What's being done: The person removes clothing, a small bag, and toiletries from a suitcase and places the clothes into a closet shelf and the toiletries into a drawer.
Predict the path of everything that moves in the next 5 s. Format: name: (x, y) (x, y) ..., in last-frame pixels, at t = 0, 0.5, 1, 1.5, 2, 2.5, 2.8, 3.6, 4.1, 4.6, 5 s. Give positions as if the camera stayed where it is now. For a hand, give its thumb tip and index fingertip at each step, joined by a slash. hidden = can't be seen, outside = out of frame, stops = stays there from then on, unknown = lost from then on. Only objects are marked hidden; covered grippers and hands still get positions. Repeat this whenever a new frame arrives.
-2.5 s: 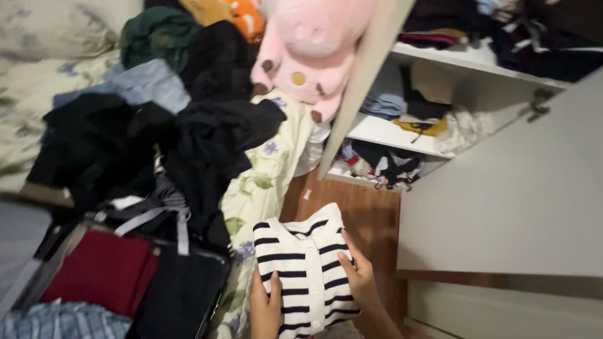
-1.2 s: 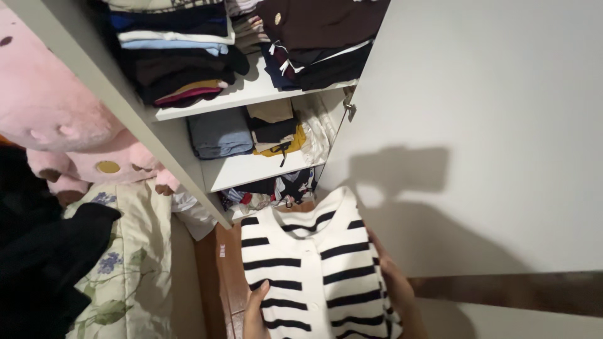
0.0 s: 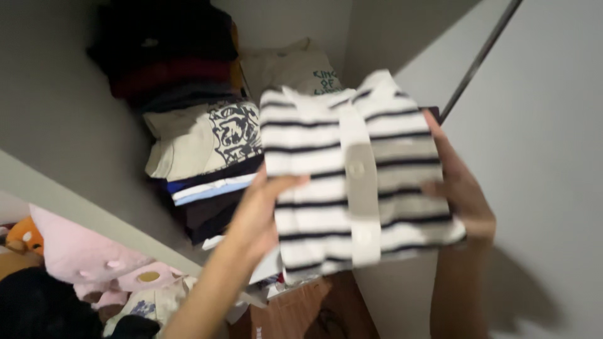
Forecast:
white cardigan with black stripes: (356, 179) (298, 67) (280, 78) (289, 77) (327, 69) hidden hidden hidden hidden hidden hidden
left hand: (305, 181)/(303, 152) (267, 56)/(255, 44) (281, 106)/(277, 73) (306, 130)/(304, 112) (294, 253)/(290, 251) outside outside outside outside outside outside
right hand: (420, 186)/(420, 120) (323, 63)/(334, 22) (310, 75)/(314, 34) (326, 93)/(319, 72) (352, 188)/(356, 180) outside outside outside outside outside outside

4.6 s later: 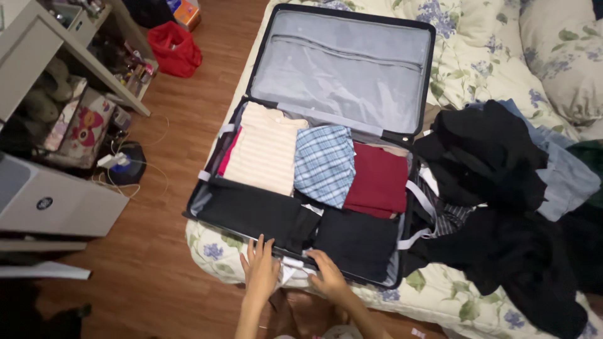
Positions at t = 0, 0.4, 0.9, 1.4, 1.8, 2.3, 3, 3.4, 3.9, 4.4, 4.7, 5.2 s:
left hand: (280, 262)/(272, 240) (263, 255)/(261, 238) (265, 253)/(257, 249) (266, 255)/(260, 253) (265, 253)/(261, 250) (252, 277)/(255, 247) (254, 332)/(252, 329) (183, 337)/(183, 330) outside/(82, 333) (77, 260)/(61, 240) (77, 206)/(70, 188) (95, 122)/(96, 115)
right hand: (311, 277)/(308, 254) (298, 268)/(299, 260) (299, 266)/(301, 261) (301, 267)/(302, 263) (300, 267)/(303, 265) (300, 273)/(295, 261) (289, 283)/(289, 255) (223, 260)/(226, 229) (199, 238)/(213, 210) (189, 218)/(205, 186) (179, 187)/(184, 156) (149, 124)/(152, 111)

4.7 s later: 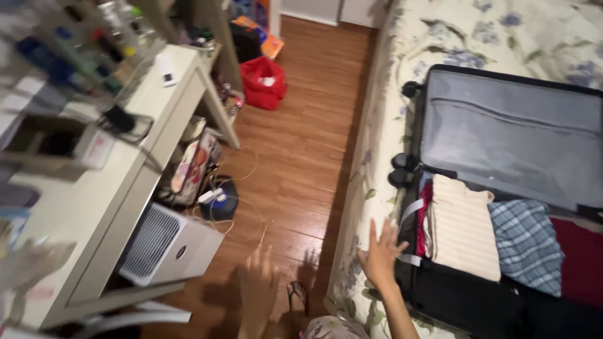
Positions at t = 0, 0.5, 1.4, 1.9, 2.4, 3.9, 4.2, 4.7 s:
left hand: (276, 269)/(269, 248) (278, 171)/(276, 162) (362, 57)/(369, 49) (409, 37)/(419, 31) (434, 30)/(444, 30) (446, 39)/(456, 42) (443, 42)/(452, 45) (442, 43)/(451, 46)
right hand: (359, 252)/(373, 221) (338, 182)/(341, 168) (393, 84)/(397, 78) (436, 81)/(440, 83) (445, 108)/(443, 113) (425, 125)/(422, 130) (427, 122)/(422, 128) (429, 99)/(424, 105)

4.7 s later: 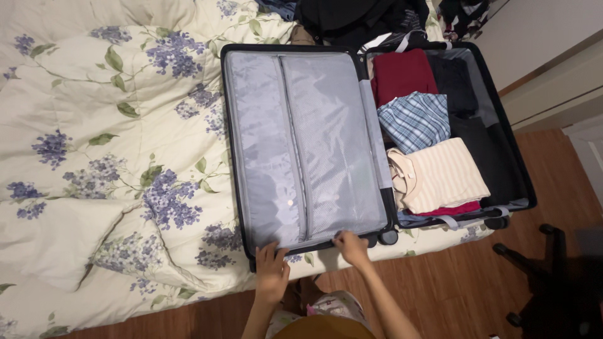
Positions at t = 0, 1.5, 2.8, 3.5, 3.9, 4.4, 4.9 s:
left hand: (284, 263)/(285, 250) (298, 253)/(295, 247) (253, 248)/(249, 246) (228, 237)/(223, 240) (234, 244)/(222, 225) (244, 232)/(224, 224) (246, 239)/(227, 230)
right hand: (334, 239)/(339, 242) (294, 246)/(301, 249) (257, 247)/(251, 246) (240, 249)/(238, 248) (238, 242)/(236, 242) (239, 229)/(241, 228) (234, 226)/(232, 226)

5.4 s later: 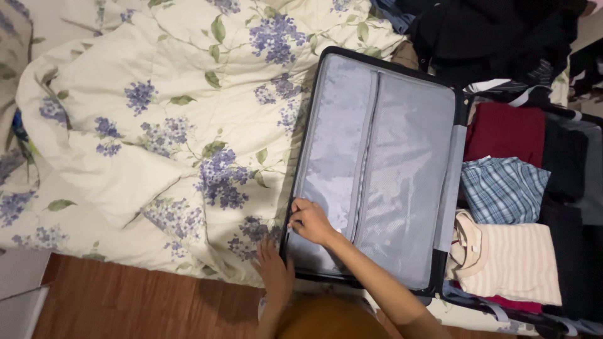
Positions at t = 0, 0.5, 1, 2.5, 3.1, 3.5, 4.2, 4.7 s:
gray zippered suitcase divider flap: (372, 171) (372, 171) (372, 171) (372, 171) (372, 171) (372, 171) (371, 166) (391, 169)
left hand: (289, 258)/(274, 241) (294, 241)/(292, 241) (308, 194)/(300, 192) (320, 123)/(317, 124) (320, 124)/(317, 127) (321, 124)/(318, 128) (339, 133)/(333, 129) (376, 172)/(372, 153)
right hand: (292, 225)/(292, 224) (301, 209)/(300, 208) (311, 158)/(310, 158) (345, 35)/(348, 40) (401, 51)/(404, 56) (446, 69)/(450, 71) (374, 135)/(383, 125) (365, 182)/(379, 162)

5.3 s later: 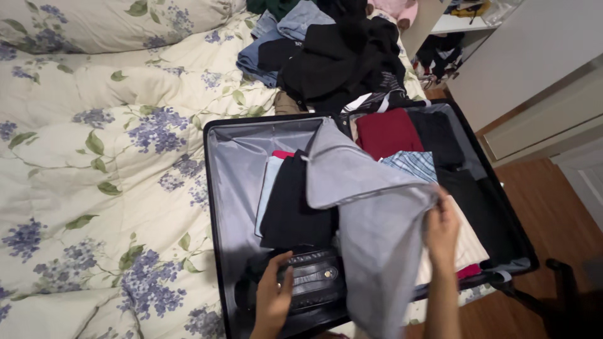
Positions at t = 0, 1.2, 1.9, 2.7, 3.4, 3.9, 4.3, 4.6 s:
gray zippered suitcase divider flap: (377, 212) (413, 213) (417, 225) stops
small black leather bag: (300, 281) (300, 281) (300, 281) (297, 284) (283, 278) (279, 279) (276, 280) (281, 291)
left hand: (291, 268)/(288, 254) (301, 287)/(288, 260) (290, 296)/(291, 277) (289, 294)/(292, 276) (271, 275)/(281, 264) (266, 296)/(258, 280) (262, 308)/(252, 291) (265, 314)/(250, 298)
right hand: (434, 208)/(435, 186) (406, 251)/(399, 222) (348, 273)/(348, 247) (312, 295)/(319, 281) (295, 295)/(305, 285) (282, 291)/(287, 270) (276, 289)/(274, 273) (286, 307)/(281, 285)

